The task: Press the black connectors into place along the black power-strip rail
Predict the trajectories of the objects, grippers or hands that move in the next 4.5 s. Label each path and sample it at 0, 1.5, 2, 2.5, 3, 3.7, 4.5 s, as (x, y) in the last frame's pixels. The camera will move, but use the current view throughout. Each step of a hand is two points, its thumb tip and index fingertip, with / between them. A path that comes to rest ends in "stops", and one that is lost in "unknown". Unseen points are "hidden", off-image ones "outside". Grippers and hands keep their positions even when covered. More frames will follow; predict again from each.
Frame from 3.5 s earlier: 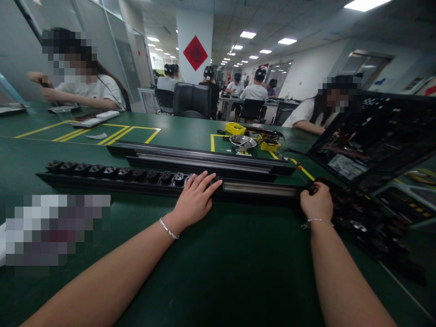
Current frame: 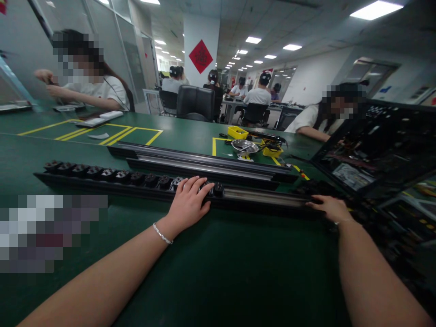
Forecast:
black socket connector: (218, 190) (215, 189) (221, 189) (227, 189) (230, 190) (232, 188) (235, 189)
left hand: (209, 201)/(214, 185) (208, 202)/(204, 182) stops

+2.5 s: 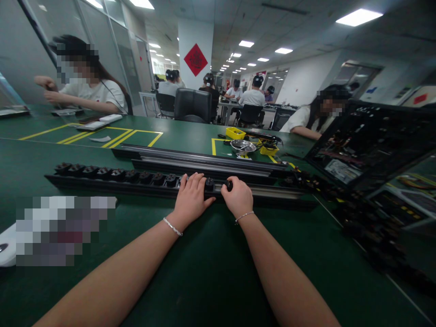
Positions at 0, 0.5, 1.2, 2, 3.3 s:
right hand: (225, 185)/(227, 182) (228, 185)/(229, 182) (228, 186)/(234, 179) stops

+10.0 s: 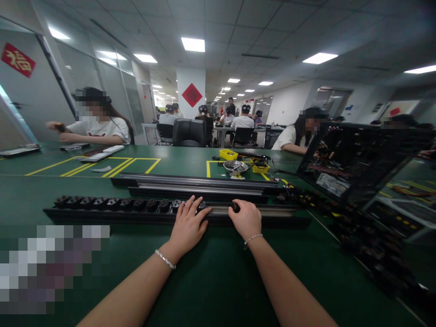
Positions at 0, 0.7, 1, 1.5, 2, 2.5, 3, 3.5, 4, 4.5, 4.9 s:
black socket connector: (236, 207) (236, 207) (236, 207) (238, 207) (238, 206) (238, 206) (242, 206) (244, 206) (246, 206) stops
right hand: (232, 207)/(233, 202) (233, 207)/(234, 203) (233, 207)/(233, 203) (234, 208)/(234, 204) (234, 207)/(234, 204) (235, 208)/(235, 205) (238, 208)/(241, 199) (241, 208)/(243, 201) (242, 208)/(246, 200) stops

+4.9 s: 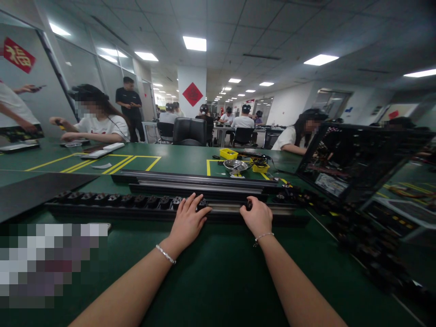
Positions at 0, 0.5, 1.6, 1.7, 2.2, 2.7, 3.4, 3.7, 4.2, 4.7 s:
left hand: (203, 216)/(211, 209) (206, 216)/(211, 211) (207, 214)/(201, 198) (207, 214)/(200, 197) (206, 214)/(200, 199) (206, 214)/(200, 199) (205, 214)/(202, 199) (205, 214)/(203, 199) (206, 214)/(206, 198) (208, 218)/(212, 203)
right hand: (245, 206)/(247, 199) (247, 207)/(248, 200) (250, 208)/(254, 197) (249, 208)/(254, 198) (251, 207)/(253, 198) stops

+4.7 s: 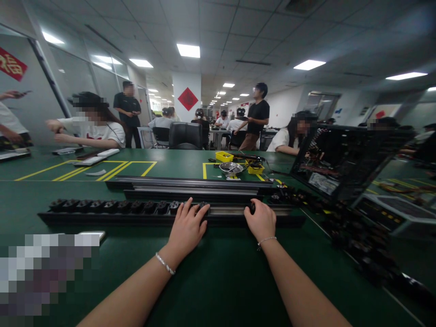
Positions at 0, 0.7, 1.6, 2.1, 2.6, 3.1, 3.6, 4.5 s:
black socket connector: (252, 208) (256, 207) (260, 208) (261, 207) (264, 207) (266, 207) (268, 207) (278, 208)
right hand: (249, 208)/(251, 201) (252, 209)/(255, 200) (257, 208)/(261, 200) (258, 209)/(263, 200) (261, 208)/(266, 200) (262, 208)/(266, 200) (264, 208)/(268, 200) (274, 208)/(278, 202)

